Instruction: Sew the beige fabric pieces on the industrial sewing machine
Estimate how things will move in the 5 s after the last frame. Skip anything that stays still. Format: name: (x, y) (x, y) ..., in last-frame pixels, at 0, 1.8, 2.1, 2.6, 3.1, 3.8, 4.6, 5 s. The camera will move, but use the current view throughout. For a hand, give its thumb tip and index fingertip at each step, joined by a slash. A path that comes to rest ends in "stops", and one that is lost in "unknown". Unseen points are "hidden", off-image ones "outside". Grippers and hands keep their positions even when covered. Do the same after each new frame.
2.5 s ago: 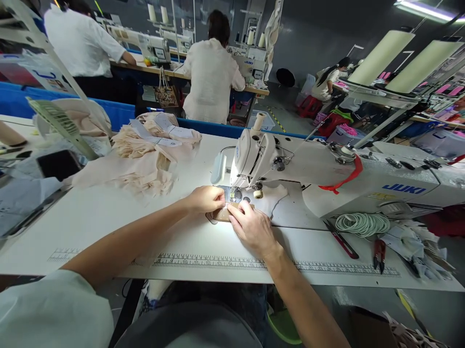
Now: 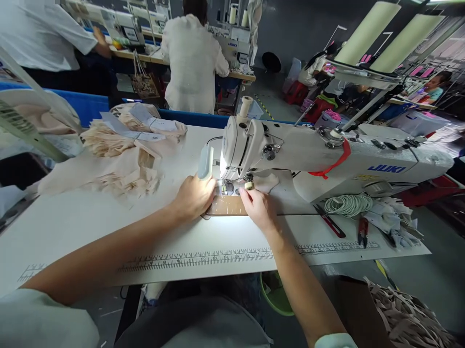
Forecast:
sheer beige fabric piece: (224, 192) (146, 232) (146, 232) (169, 219) (171, 215) (158, 211) stops
left hand: (211, 190)/(210, 192) outside (140, 191)/(136, 196) (215, 200)/(209, 203) (216, 198)/(213, 201) (216, 202)/(220, 202) (219, 205)/(221, 203) (219, 204)/(218, 204)
right hand: (241, 189)/(241, 199) (237, 205)/(229, 204) (232, 214)/(222, 215) (225, 217)/(218, 209) (236, 208)/(227, 208) (228, 210)/(222, 206) (243, 202)/(233, 197) (241, 187)/(239, 192)

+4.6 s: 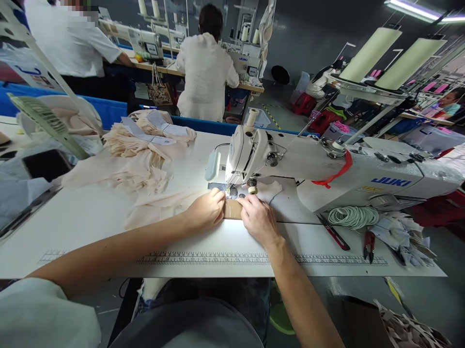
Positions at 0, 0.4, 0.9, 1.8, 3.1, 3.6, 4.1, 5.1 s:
sheer beige fabric piece: (164, 208) (164, 207) (163, 204) (166, 233) hidden hidden hidden hidden
pale fabric cutouts: (270, 189) (270, 189) (270, 189) (270, 189) (270, 189) (268, 201) (268, 200) (270, 203)
left hand: (222, 208)/(224, 206) (222, 207)/(222, 207) (220, 203)/(222, 203) (193, 207)/(181, 212) unknown
right hand: (246, 206)/(236, 201) (245, 191)/(242, 197) (245, 189)/(245, 200) (171, 279)/(179, 241) (278, 194)/(271, 193) (279, 186)/(279, 190) (275, 192)/(274, 191) (280, 197)/(280, 200)

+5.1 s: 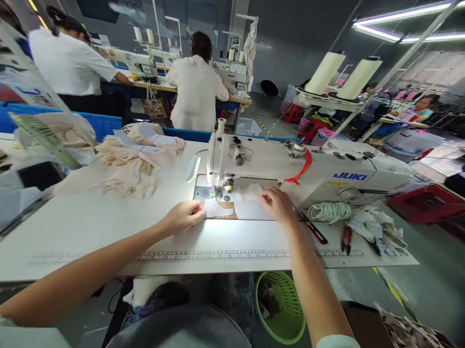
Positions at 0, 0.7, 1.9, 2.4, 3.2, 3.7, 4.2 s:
small white fabric strip: (217, 208) (201, 207) (201, 207) (199, 208) (206, 207) stops
sheer beige fabric piece: hidden (131, 181) (126, 185) (152, 216) (159, 223) (158, 224) (163, 236)
left hand: (207, 212)/(198, 217) (133, 182)/(136, 181) (124, 178)/(124, 181) (195, 202)/(189, 204) (202, 204)/(200, 207) (203, 202)/(201, 206) (200, 219)/(206, 215)
right hand: (262, 197)/(262, 200) (255, 195)/(253, 196) (214, 215)/(213, 219) (203, 220)/(205, 214) (212, 214)/(211, 215) (209, 214)/(206, 208) (208, 214)/(206, 211)

